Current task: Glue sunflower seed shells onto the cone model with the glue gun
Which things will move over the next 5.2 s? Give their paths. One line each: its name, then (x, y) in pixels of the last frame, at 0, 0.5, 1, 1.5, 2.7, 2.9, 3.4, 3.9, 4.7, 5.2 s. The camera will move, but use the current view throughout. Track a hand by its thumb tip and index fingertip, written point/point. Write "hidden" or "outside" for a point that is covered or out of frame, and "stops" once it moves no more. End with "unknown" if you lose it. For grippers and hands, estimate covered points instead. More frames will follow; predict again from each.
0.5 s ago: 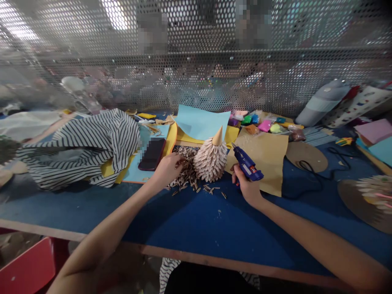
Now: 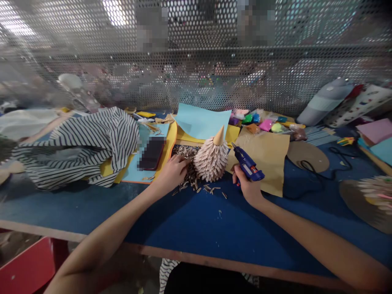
blue hot glue gun: (247, 163) (247, 163) (247, 163) (247, 163) (258, 168) (262, 167) (263, 170) (257, 176) (255, 180) (255, 180)
sunflower seed shell: hidden hidden hidden hidden (203, 173) (214, 168) (216, 157) stops
left hand: (185, 166)/(191, 163) (185, 166)/(190, 168) (189, 172)/(190, 173) (199, 180)/(196, 180) (201, 172)/(201, 178) (212, 169)/(212, 174) (214, 156)/(213, 159) (211, 156)/(210, 161) (214, 160)/(211, 164) (213, 161)/(211, 165)
right hand: (234, 165)/(234, 173) (233, 165)/(234, 172) (233, 165)/(234, 174) (233, 165)/(233, 174) (240, 169)/(240, 176) (244, 170)/(242, 179) (245, 171)/(246, 184) (238, 176)/(236, 187) (234, 181)/(238, 191) (233, 181)/(236, 190)

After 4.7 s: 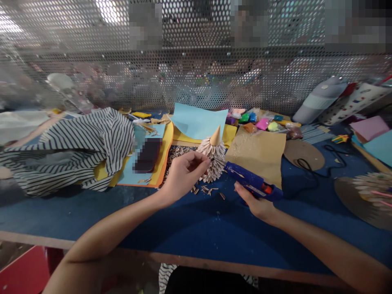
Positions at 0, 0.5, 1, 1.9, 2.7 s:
blue hot glue gun: (252, 180) (253, 181) (252, 181) (239, 156) (246, 165)
sunflower seed shell: (212, 159) (212, 159) (212, 159) (202, 156) (201, 153)
left hand: (211, 161)/(208, 166) (210, 163)/(208, 166) (211, 164)/(209, 168) (200, 158)/(202, 161) (200, 154)/(201, 158)
right hand: (231, 182)/(236, 192) (231, 182)/(234, 191) (231, 182)/(237, 194) (222, 164)/(225, 155) (225, 172)/(228, 166)

